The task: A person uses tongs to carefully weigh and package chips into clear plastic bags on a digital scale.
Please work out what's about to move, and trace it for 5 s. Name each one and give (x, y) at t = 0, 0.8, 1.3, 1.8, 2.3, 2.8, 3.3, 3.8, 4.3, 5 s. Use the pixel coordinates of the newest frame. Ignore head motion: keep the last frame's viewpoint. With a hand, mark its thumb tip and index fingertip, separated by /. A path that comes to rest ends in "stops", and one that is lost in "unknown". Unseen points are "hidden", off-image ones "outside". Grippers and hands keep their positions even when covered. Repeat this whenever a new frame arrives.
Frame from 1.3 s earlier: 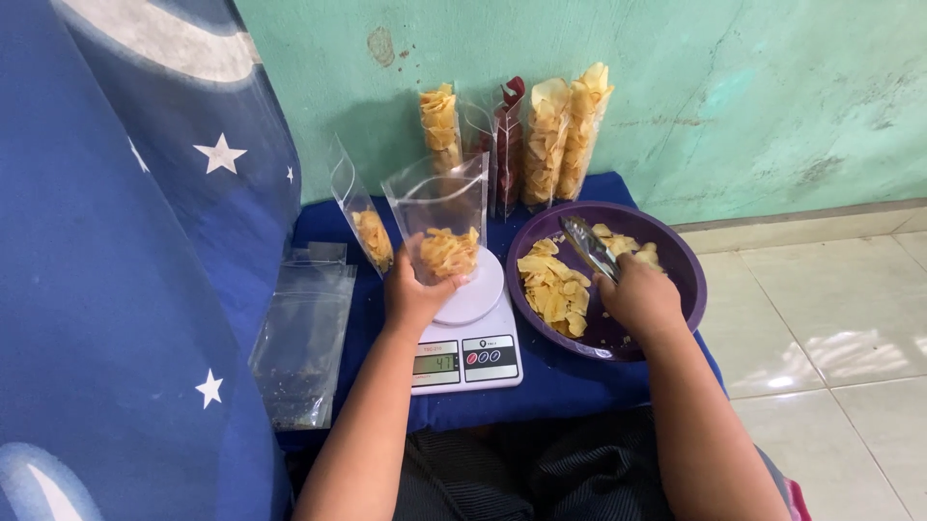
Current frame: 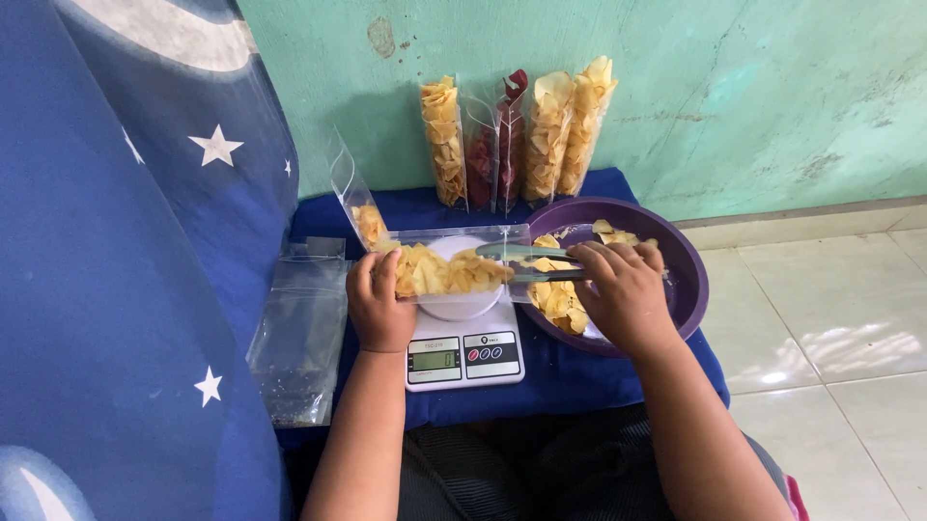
clear plastic pouch of chips: (452, 268) (444, 260) (446, 260) (447, 262) (451, 272) (445, 261) (456, 229) (441, 232) (445, 224) (445, 224)
metal tongs: (547, 263) (595, 247) (605, 247) (586, 257) (547, 270) (604, 242) (615, 237) (608, 247) (594, 247) (594, 247)
left hand: (396, 269)/(398, 250) (393, 272)/(386, 250) (397, 274)/(390, 252) (393, 272)/(390, 250) (401, 273)/(400, 253) (396, 277)/(388, 253) (424, 265)/(402, 248) (451, 281)/(430, 262) (350, 258)/(388, 256) (346, 258)/(385, 259)
right hand: (579, 276)/(571, 251) (633, 258)/(632, 240) (623, 272)/(629, 234) (618, 273)/(618, 246) (581, 278)/(576, 265) (638, 256)/(637, 235) (629, 266)/(644, 236) (620, 270)/(639, 245) (604, 270)/(622, 269) (604, 272)/(619, 272)

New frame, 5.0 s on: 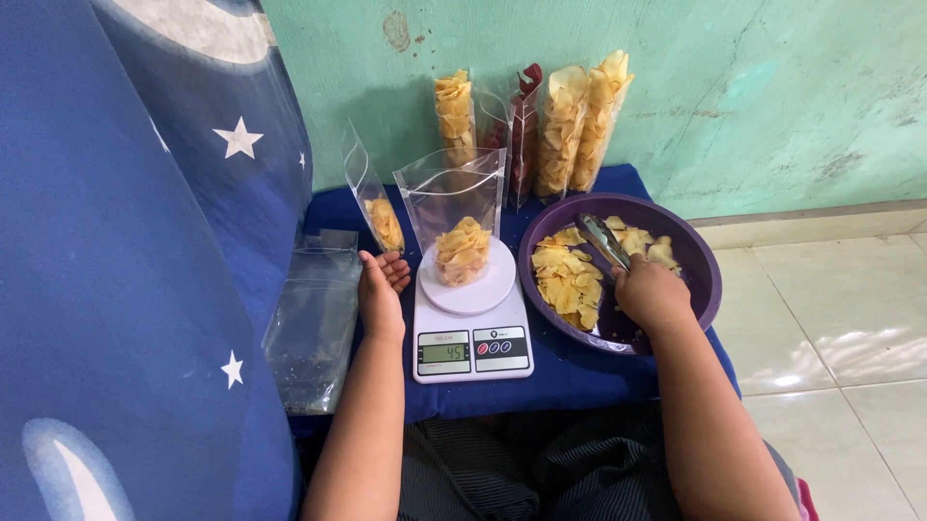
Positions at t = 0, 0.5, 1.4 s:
clear plastic pouch of chips: (456, 219) (453, 221) (415, 173)
left hand: (359, 252)/(397, 254) (457, 278)/(418, 244) (432, 214)/(408, 201)

